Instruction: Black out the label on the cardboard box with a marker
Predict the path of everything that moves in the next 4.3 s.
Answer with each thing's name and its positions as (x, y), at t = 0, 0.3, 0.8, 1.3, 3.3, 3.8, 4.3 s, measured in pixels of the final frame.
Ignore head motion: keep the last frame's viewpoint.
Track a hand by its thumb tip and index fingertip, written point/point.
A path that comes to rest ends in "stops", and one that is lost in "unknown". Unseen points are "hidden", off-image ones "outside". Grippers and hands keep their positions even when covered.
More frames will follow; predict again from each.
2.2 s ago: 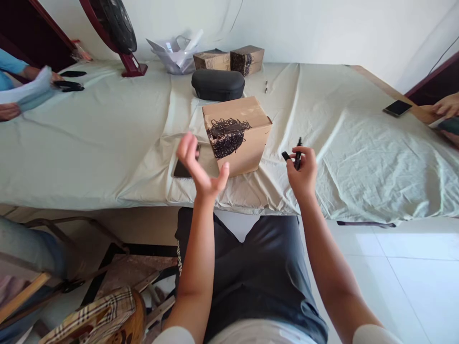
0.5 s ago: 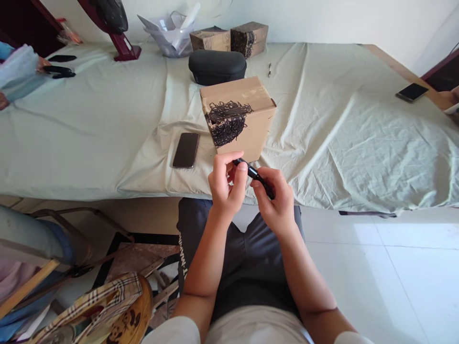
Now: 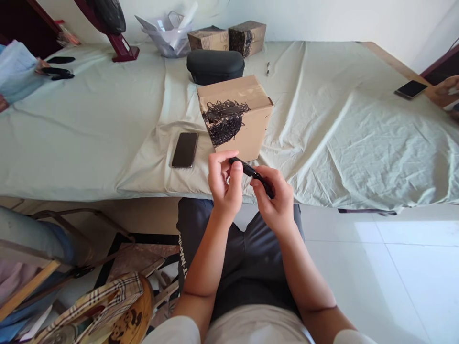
cardboard box with black scribbles: (236, 118) (236, 118) (236, 118) (236, 118) (220, 108) stops
black marker: (256, 176) (259, 178) (263, 173) (297, 162) (293, 156) stops
black marker cap: (235, 161) (240, 164) hidden hidden (277, 152) stops
black smartphone: (185, 150) (185, 150) (185, 150) (185, 150) (186, 132) (184, 131) (190, 134)
left hand: (238, 163)/(237, 156) (247, 165)/(244, 156) (261, 172)/(268, 164) (197, 159)/(206, 157) (209, 140)/(177, 131) (205, 137)/(178, 124) (209, 141)/(181, 126)
right hand: (254, 181)/(251, 171) (255, 182)/(252, 174) (262, 179)/(258, 172) (284, 155)/(290, 167) (232, 152)/(245, 112) unknown

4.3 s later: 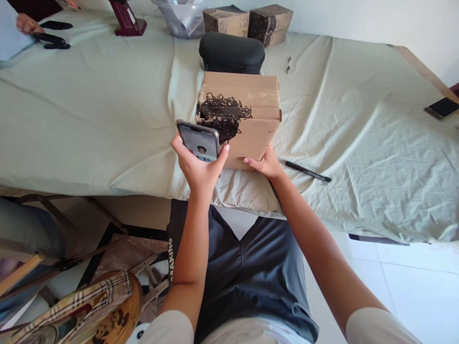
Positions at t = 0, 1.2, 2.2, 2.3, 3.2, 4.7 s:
cardboard box with black scribbles: (240, 118) (249, 109) (255, 112) (255, 114) (250, 124) (241, 132)
black smartphone: (199, 140) (194, 153) (194, 152) (194, 153) (185, 166) (185, 166)
left hand: (219, 146)/(188, 126) (207, 156)/(183, 144) (204, 152)/(184, 141) (202, 150)/(186, 140) (230, 166)/(214, 134) (226, 168)/(193, 132)
right hand: (243, 164)/(258, 119) (252, 152)/(268, 115) (255, 150)/(268, 115) (256, 148)/(268, 116) (267, 144)/(256, 128) (265, 164)/(274, 127)

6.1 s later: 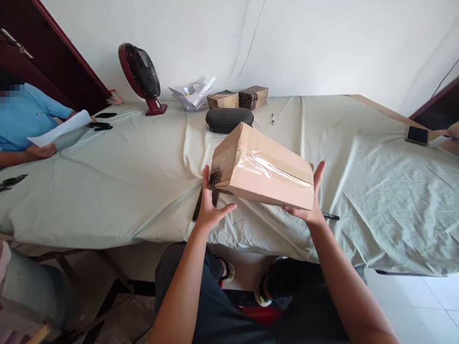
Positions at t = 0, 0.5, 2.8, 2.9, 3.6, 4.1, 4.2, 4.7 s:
cardboard box with black scribbles: (261, 168) (279, 173) hidden (273, 162) (277, 188) (256, 180) (258, 173) (269, 203)
left hand: (237, 203)/(206, 167) (242, 203)/(217, 147) unknown
right hand: (281, 212)/(324, 160) (307, 212)/(349, 143) unknown

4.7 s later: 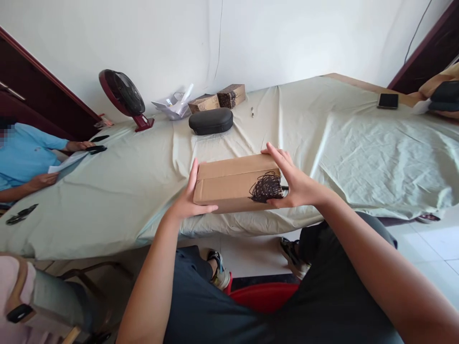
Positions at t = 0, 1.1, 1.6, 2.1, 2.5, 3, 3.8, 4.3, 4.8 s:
cardboard box with black scribbles: (238, 183) (241, 173) (238, 181) (236, 180) (229, 178) (226, 177) (234, 178) (237, 176) (217, 174)
black marker: hidden hidden (305, 191) (284, 181) (276, 177) (273, 179) (254, 173) (255, 177) (298, 155)
left hand: (215, 207)/(191, 159) (230, 208)/(216, 175) (232, 207)/(213, 194) (229, 203)/(212, 191) (226, 194)/(210, 175) (222, 191)/(206, 172) (221, 174)/(211, 155) (225, 176)/(216, 153) (209, 185)/(195, 161)
right hand: (268, 201)/(269, 140) (258, 205)/(261, 145) (255, 210)/(252, 153) (261, 205)/(249, 163) (278, 179)/(275, 179) (272, 182)/(275, 177) (227, 163)/(231, 157) (230, 168)/(233, 168) (278, 155)/(275, 147)

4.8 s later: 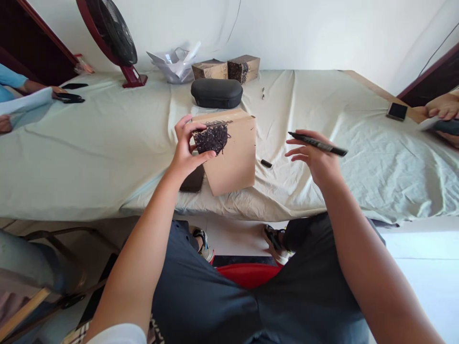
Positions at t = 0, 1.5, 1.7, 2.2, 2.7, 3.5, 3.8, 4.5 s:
cardboard box with black scribbles: (225, 150) (226, 152) (225, 152) (225, 152) (225, 153) (234, 155) (238, 155) (249, 143)
black marker: (318, 144) (280, 170) (278, 169) hidden hidden hidden hidden (298, 175)
black smartphone: (193, 180) (193, 180) (193, 180) (193, 180) (193, 180) (193, 180) (193, 180) (187, 157)
left hand: (215, 161)/(201, 131) (215, 166)/(200, 135) (214, 166)/(200, 135) (216, 165)/(201, 136) (216, 165)/(202, 134) (213, 158)/(201, 132) (196, 140)/(197, 127) (200, 153)/(171, 128)
right hand: (297, 141)/(295, 131) (283, 178)/(280, 174) (281, 175)/(277, 171) (262, 164)/(263, 160) (280, 139)/(285, 156) unknown

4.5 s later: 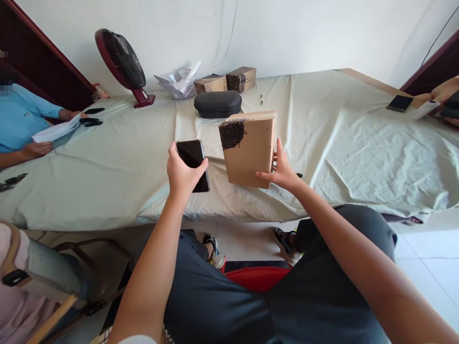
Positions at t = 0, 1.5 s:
black smartphone: (193, 164) (203, 177)
left hand: (204, 161)/(177, 140) (218, 160)/(202, 141)
right hand: (254, 175)/(278, 137) (265, 173)/(278, 128)

